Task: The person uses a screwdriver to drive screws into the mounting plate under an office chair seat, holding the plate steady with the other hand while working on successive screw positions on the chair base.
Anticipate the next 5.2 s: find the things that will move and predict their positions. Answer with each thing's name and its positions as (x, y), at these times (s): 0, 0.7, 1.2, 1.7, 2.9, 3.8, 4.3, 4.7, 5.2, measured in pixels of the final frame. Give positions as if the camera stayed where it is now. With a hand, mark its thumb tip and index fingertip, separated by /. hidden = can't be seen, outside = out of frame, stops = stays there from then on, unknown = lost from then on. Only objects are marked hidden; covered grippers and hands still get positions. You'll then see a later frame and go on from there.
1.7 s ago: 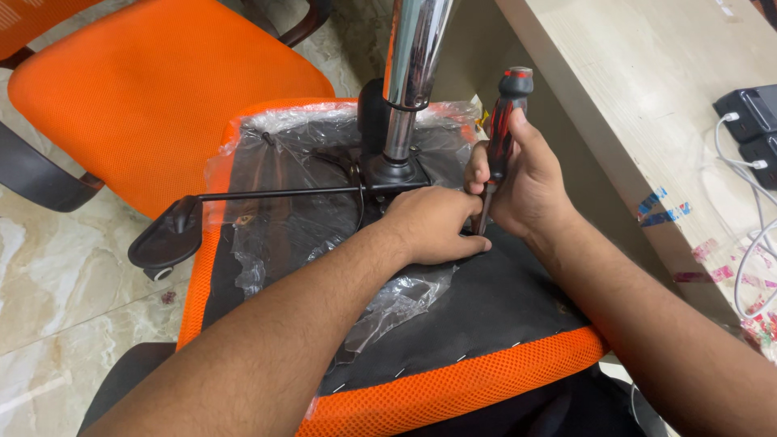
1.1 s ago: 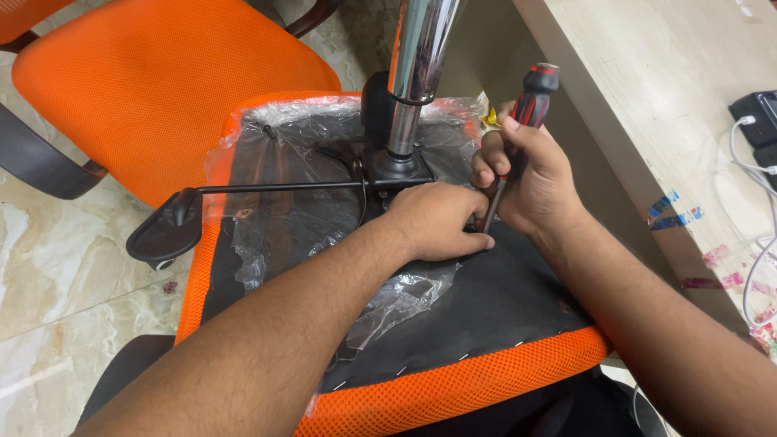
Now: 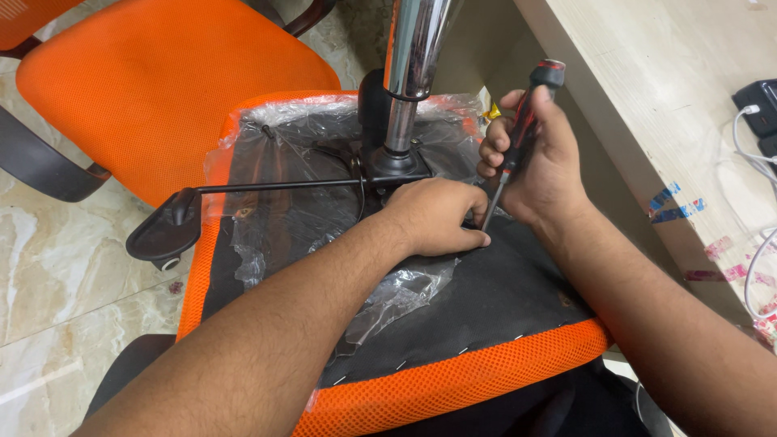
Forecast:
red and black screwdriver: (521, 134) (520, 133) (510, 131) (498, 126) (491, 124) (499, 127) (495, 123) (486, 117) (474, 114)
orange chair seat with black underside, mounting plate and chrome cylinder: (388, 237) (387, 236) (386, 239) (386, 240) (388, 240) (387, 240) (383, 238) (375, 238) (372, 240)
left hand: (485, 247)/(475, 229) (485, 246)/(474, 228) (485, 246)/(472, 228) (483, 238)/(467, 223) (479, 233)/(466, 218) (482, 231)/(458, 219) (479, 226)/(456, 215) (472, 222)/(451, 213) (469, 220)/(445, 216)
right hand: (549, 86)/(508, 105) (572, 84)/(510, 112) (550, 90)/(501, 92) (534, 83)/(486, 91) (520, 94)/(478, 94) (518, 90)/(496, 108) (523, 85)/(483, 100) (507, 87)/(474, 99) (494, 90)/(462, 96)

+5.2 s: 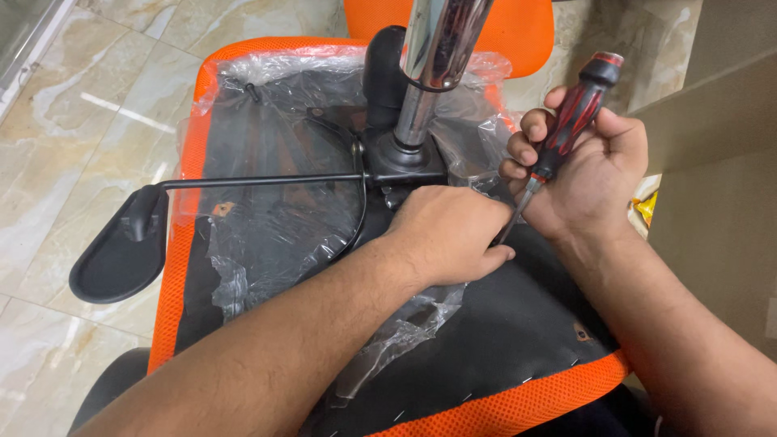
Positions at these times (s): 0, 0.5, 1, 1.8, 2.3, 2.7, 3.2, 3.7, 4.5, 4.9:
red and black screwdriver: (565, 134) (551, 142) (543, 136) (533, 132) (545, 141) (531, 135) (533, 136) (533, 135) (542, 143) (531, 138)
left hand: (507, 259)/(482, 244) (500, 268)/(476, 239) (498, 262)/(467, 234) (501, 260)/(477, 237) (496, 262)/(483, 238) (495, 262)/(480, 242) (494, 261)/(480, 240) (493, 260)/(479, 240) (492, 262)/(476, 240) (487, 264)/(474, 236)
right hand: (606, 110)/(558, 106) (598, 117)/(538, 106) (582, 105)/(542, 104) (579, 102)/(530, 78) (543, 114)/(545, 110) (571, 103)/(524, 94) (582, 104)/(524, 97) (591, 101)/(527, 105) (573, 94)/(542, 118) (574, 104)/(523, 110)

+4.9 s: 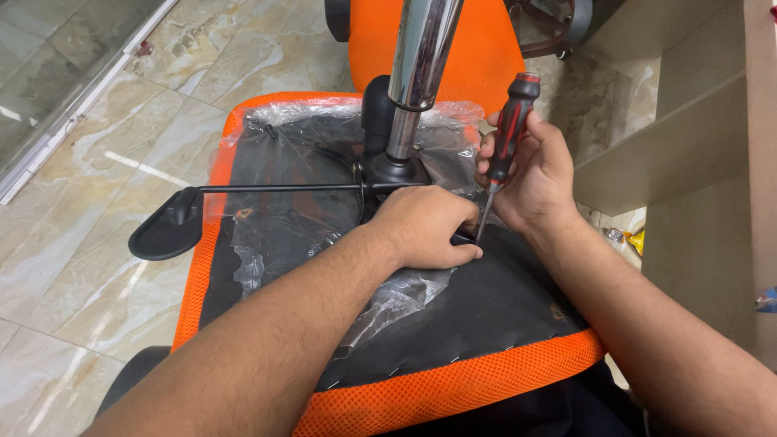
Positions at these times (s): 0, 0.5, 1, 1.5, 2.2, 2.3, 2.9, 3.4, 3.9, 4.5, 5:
red and black screwdriver: (505, 144) (513, 145) (515, 146) (510, 147) (503, 141) (507, 144) (512, 142) (508, 143) (511, 145) (527, 150) (524, 147)
right hand: (537, 113)/(496, 122) (549, 110)/(503, 129) (495, 132)/(507, 130) (543, 113)/(495, 124) (536, 109)/(492, 120) (529, 116)/(512, 124) (529, 112)/(510, 131) (546, 108)/(495, 127) (560, 109)/(499, 125) (561, 113)/(529, 136) (549, 111)/(520, 136)

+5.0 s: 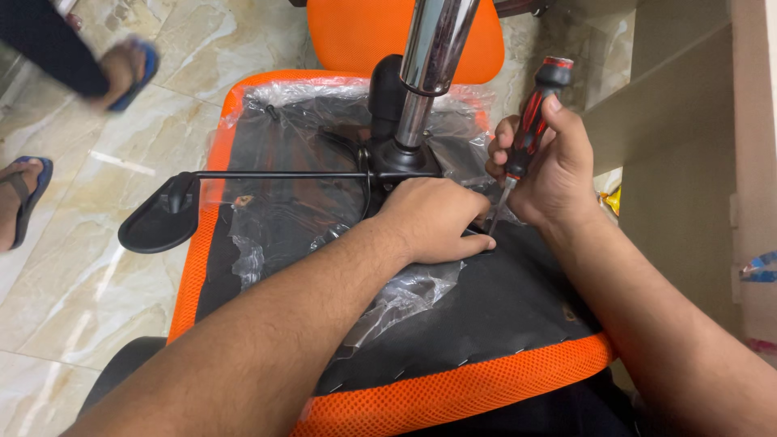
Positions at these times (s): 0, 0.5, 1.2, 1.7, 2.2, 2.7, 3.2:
right hand: (556, 99)/(524, 124) (587, 94)/(532, 117) (547, 87)/(532, 118) (564, 91)/(522, 108) (564, 88)/(522, 103) (540, 94)/(534, 110) (544, 96)/(533, 116)

